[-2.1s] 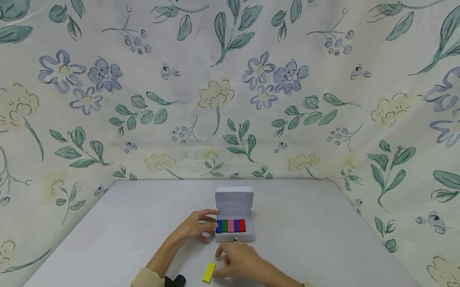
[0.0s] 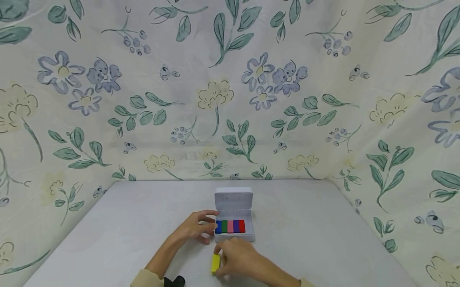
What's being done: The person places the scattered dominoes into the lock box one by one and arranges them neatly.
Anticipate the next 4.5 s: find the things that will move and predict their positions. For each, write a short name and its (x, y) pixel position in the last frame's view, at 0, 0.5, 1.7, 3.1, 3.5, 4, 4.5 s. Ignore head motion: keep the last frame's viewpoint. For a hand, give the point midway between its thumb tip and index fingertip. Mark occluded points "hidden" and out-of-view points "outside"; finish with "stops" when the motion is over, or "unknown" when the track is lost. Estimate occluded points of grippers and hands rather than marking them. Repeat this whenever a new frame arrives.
yellow domino: (216, 264) (222, 253) (245, 234) (248, 223) stops
right hand: (210, 266) (215, 257) (240, 237) (243, 225) stops

